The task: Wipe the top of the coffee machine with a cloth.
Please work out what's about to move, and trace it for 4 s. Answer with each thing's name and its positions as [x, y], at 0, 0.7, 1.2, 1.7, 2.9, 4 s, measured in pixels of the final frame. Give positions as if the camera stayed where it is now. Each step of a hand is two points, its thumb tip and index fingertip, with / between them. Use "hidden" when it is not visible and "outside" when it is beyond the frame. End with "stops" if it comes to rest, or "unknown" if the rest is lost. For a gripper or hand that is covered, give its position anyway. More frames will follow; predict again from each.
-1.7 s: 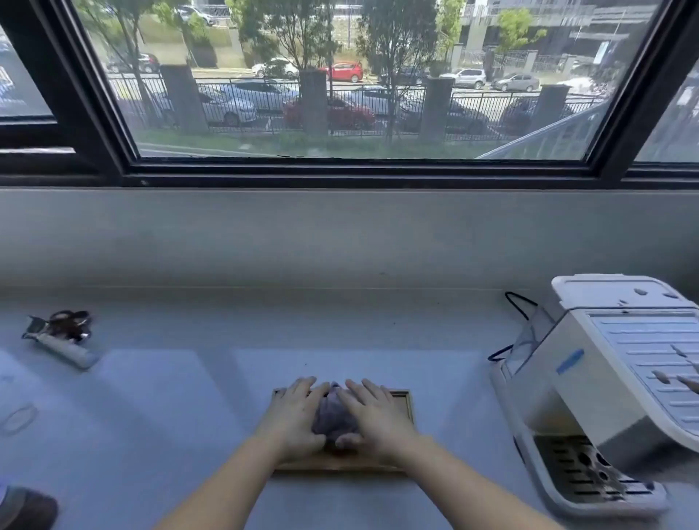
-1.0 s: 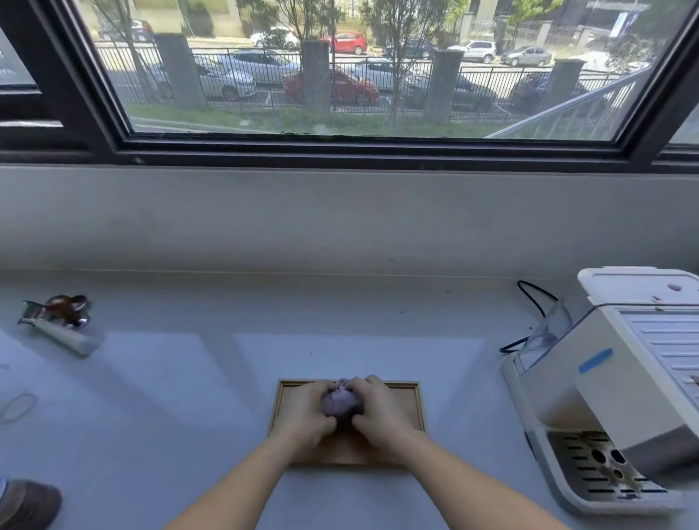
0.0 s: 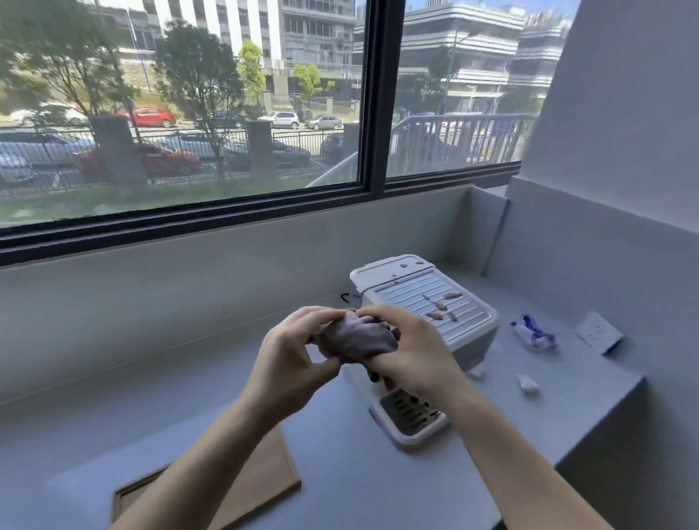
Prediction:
gray-purple cloth: [356, 339] [475, 326] [472, 315] [475, 299] [457, 294] [444, 307]
left hand: [332, 362]/[346, 319] [463, 351]/[458, 323] [445, 358]/[446, 334] [452, 351]/[451, 333] [374, 285]/[370, 274] [372, 291]/[366, 281]
right hand: [374, 362]/[352, 319] [486, 352]/[461, 298] [466, 319]/[460, 308] [470, 300]/[466, 293] [457, 300]/[451, 292] [449, 311]/[440, 301]

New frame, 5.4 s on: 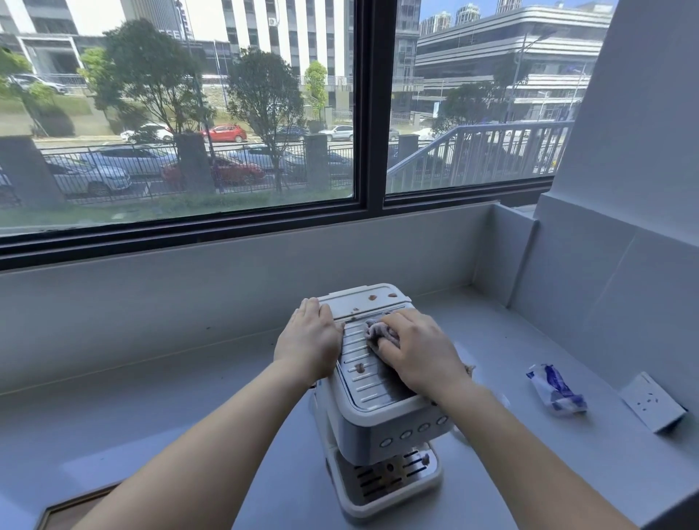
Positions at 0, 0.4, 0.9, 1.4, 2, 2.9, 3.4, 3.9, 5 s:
gray-purple cloth: [381, 333] [356, 367] [359, 350] [401, 358] [366, 308] [394, 293] [358, 292] [400, 289] [382, 306]
left hand: [338, 318]/[326, 315] [326, 322]/[328, 322] [321, 324]/[326, 321] [410, 373]/[410, 326] [367, 313]/[365, 297] [389, 298]/[382, 297] [367, 301]/[357, 301] [404, 293]/[398, 291] [383, 320]/[376, 312]
right hand: [380, 337]/[380, 329] [359, 373]/[351, 352] [357, 352]/[364, 320] [439, 331]/[428, 316] [430, 343]/[426, 316] [427, 346]/[424, 320] [427, 346]/[423, 322] [427, 346]/[424, 322] [411, 355]/[403, 343]

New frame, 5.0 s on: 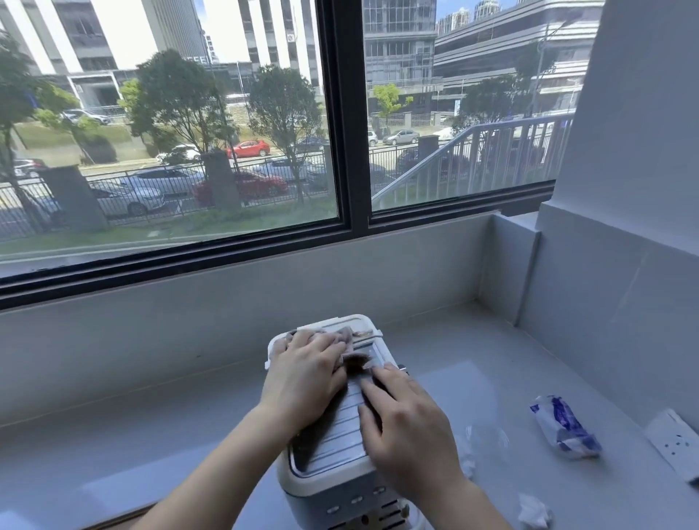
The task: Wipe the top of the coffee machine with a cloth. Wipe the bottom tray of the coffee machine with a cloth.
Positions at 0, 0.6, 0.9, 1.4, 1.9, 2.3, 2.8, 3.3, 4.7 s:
gray-purple cloth: [344, 344] [323, 354] [338, 313] [375, 402] [383, 431] [413, 503] outside [412, 518] [370, 512]
left hand: [343, 361]/[340, 349] [326, 376]/[301, 339] [341, 388]/[304, 354] [333, 397]/[313, 363] [338, 404]/[316, 372] [342, 403]/[319, 385] outside/[264, 505] outside outside
right hand: [364, 406]/[361, 388] [313, 385]/[301, 346] [343, 325]/[340, 312] [370, 428]/[368, 402] [374, 447]/[379, 435] outside/[406, 510] outside outside/[402, 507] [369, 521]/[368, 510]

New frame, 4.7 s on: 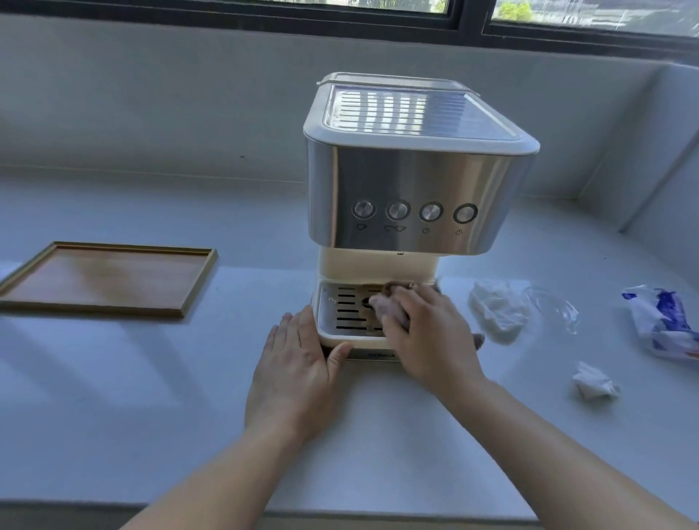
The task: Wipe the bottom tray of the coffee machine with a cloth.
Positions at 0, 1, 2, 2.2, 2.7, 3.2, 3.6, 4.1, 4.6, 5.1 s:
gray-purple cloth: [391, 307] [369, 324] [352, 301] [377, 303] [377, 300] [411, 305] [316, 293] [381, 273] [387, 300] [335, 292]
left hand: [343, 340]/[306, 302] [344, 340]/[310, 304] [341, 342]/[307, 305] [342, 342]/[310, 305] [343, 341]/[310, 308] [342, 342]/[309, 304] [341, 341]/[320, 318] [342, 340]/[320, 315] [341, 341]/[316, 318] [342, 340]/[309, 304]
right hand: [388, 311]/[388, 307] [366, 339]/[349, 323] [353, 305]/[346, 303] [379, 310]/[373, 310] [378, 309]/[369, 300] [406, 306]/[405, 280] [317, 301]/[304, 289] [385, 279]/[373, 258] [393, 317]/[379, 278] [335, 300]/[336, 284]

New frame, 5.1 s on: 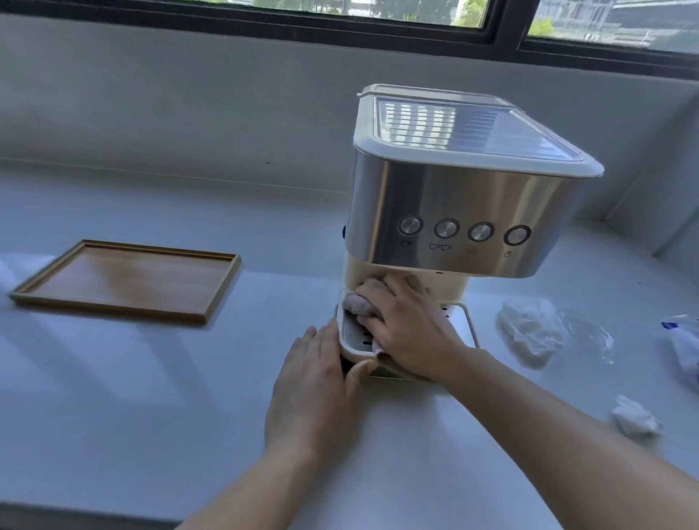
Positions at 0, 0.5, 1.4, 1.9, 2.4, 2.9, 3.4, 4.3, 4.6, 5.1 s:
gray-purple cloth: [362, 306] [335, 310] [454, 348] [393, 353] [389, 351] [363, 380] [363, 413] [336, 414] [284, 387] [197, 373]
left hand: [371, 358]/[334, 317] [364, 368]/[342, 328] [366, 363]/[334, 320] [358, 371]/[340, 307] [372, 364]/[385, 347] [337, 436]/[361, 403] [352, 462]/[353, 414] [266, 529]/[273, 470] [143, 469]/[152, 423] [13, 401]/[42, 357]
right hand: [362, 314]/[362, 297] [347, 324]/[341, 317] [455, 387]/[470, 325] [403, 408]/[443, 310] [418, 395]/[442, 333] [426, 409]/[427, 366] [392, 453]/[364, 405] [368, 508]/[355, 481] [228, 458]/[236, 432] [71, 389]/[103, 360]

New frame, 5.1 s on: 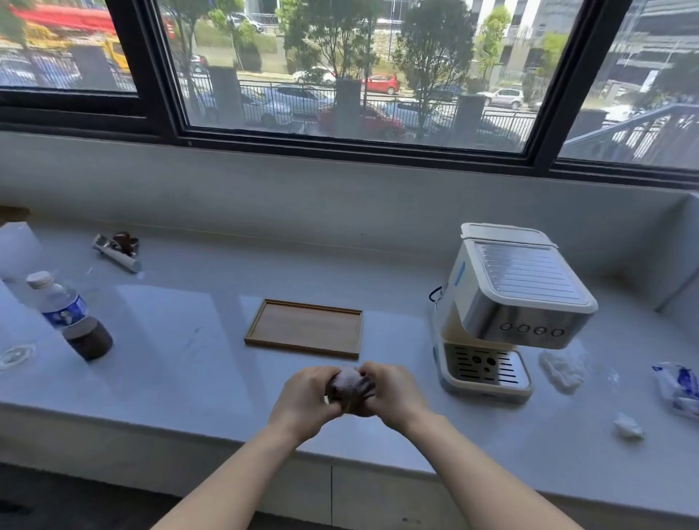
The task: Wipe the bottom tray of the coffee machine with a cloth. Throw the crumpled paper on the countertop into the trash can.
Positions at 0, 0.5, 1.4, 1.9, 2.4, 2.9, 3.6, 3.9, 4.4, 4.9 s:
gray-purple cloth: [349, 389] [334, 387] [339, 404] [350, 398] [331, 386] [331, 386] [331, 386] [331, 386] hidden hidden
left hand: [340, 402]/[343, 383] [330, 383]/[328, 372] [320, 401]/[324, 376] [338, 381]/[340, 363] [372, 395]/[379, 372] [485, 462]/[489, 431] [606, 485]/[602, 450] [598, 432]/[597, 409] [587, 385]/[579, 374] [578, 374]/[565, 373]
right hand: [360, 398]/[364, 385] [353, 380]/[351, 373] [341, 404]/[341, 380] [356, 379]/[365, 358] [398, 405]/[417, 380] [529, 483]/[545, 450] [654, 517]/[657, 480] [648, 465]/[652, 439] [623, 415]/[630, 407] [640, 441]/[631, 437]

